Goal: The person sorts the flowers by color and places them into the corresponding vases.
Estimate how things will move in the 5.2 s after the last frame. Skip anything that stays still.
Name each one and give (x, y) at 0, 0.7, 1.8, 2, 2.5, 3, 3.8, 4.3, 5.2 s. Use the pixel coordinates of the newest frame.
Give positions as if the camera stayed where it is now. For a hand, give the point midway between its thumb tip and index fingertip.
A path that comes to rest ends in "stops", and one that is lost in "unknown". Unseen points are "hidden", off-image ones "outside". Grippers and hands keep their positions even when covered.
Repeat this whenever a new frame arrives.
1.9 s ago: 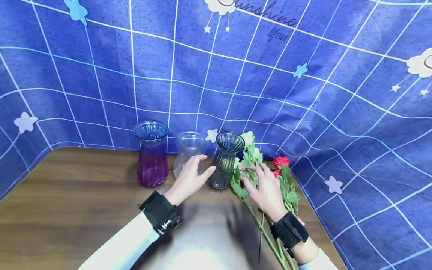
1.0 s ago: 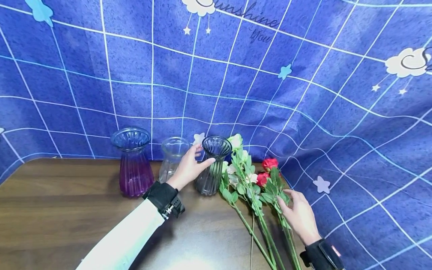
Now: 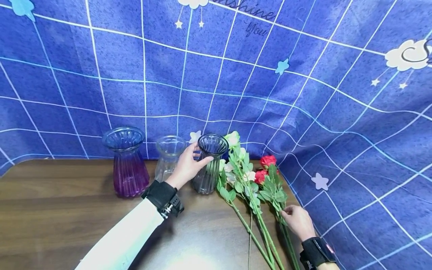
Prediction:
red rose with broad leaves: (275, 192) (275, 192) (282, 131) (273, 113) (270, 68) (263, 57) (250, 70) (250, 80) (240, 102)
right hand: (278, 213) (279, 212) (270, 154) (261, 137) (256, 99) (248, 84) (237, 93) (236, 103) (227, 123)

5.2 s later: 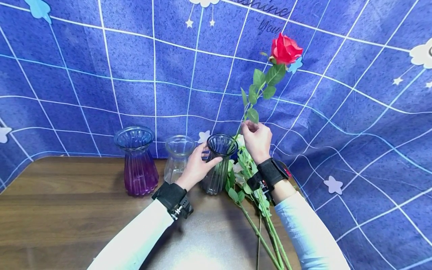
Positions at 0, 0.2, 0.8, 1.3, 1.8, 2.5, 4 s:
red rose with broad leaves: (254, 102) (252, 107) (247, 112) (246, 116) (247, 121) (243, 128) (245, 128)
right hand: (237, 124) (236, 128) (232, 136) (233, 137) (232, 138) (238, 139) (298, 218)

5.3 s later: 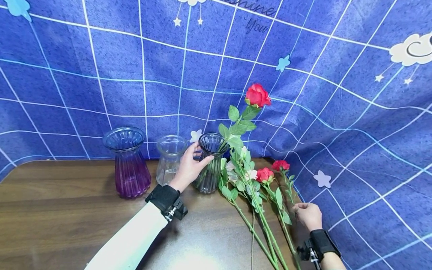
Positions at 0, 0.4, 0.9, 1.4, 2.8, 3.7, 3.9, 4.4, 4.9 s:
red carnation: (290, 194) (300, 178) (295, 172) (290, 147) (269, 62) (254, 71) (251, 76) (252, 86) (250, 98)
right hand: (291, 208) (298, 193) (294, 188) (283, 165) (253, 88) (240, 94) (239, 97) (238, 108) (234, 118)

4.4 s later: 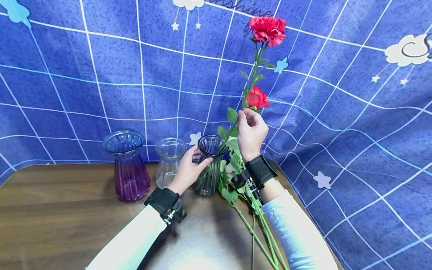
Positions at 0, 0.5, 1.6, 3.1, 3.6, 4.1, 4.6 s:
red carnation: (250, 89) (247, 100) (237, 119) (236, 131) (238, 133) (238, 135) (238, 137)
right hand: (237, 110) (233, 121) (224, 137) (223, 138) (224, 140) (224, 144) (226, 147)

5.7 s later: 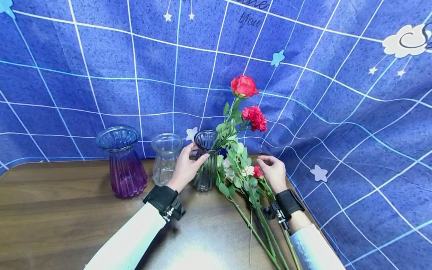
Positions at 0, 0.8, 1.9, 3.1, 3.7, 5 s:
red rose with narrow leaves: (272, 200) (272, 200) (278, 206) (295, 172) (301, 142) (252, 70)
right hand: (253, 159) (279, 192) (276, 220) (286, 188) (281, 156) (236, 93)

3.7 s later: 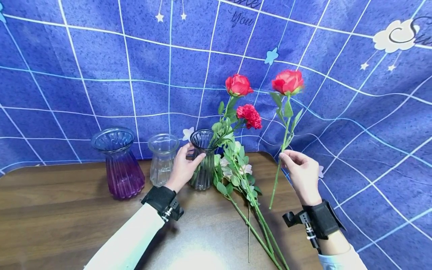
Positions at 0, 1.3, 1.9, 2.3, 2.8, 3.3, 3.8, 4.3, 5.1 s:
red rose with narrow leaves: (286, 137) (242, 68) (227, 68) (221, 67) (221, 78) (227, 95) (229, 105) (229, 117) (234, 120)
right hand: (277, 153) (230, 92) (216, 92) (211, 93) (212, 103) (216, 114) (217, 122) (215, 130) (218, 134)

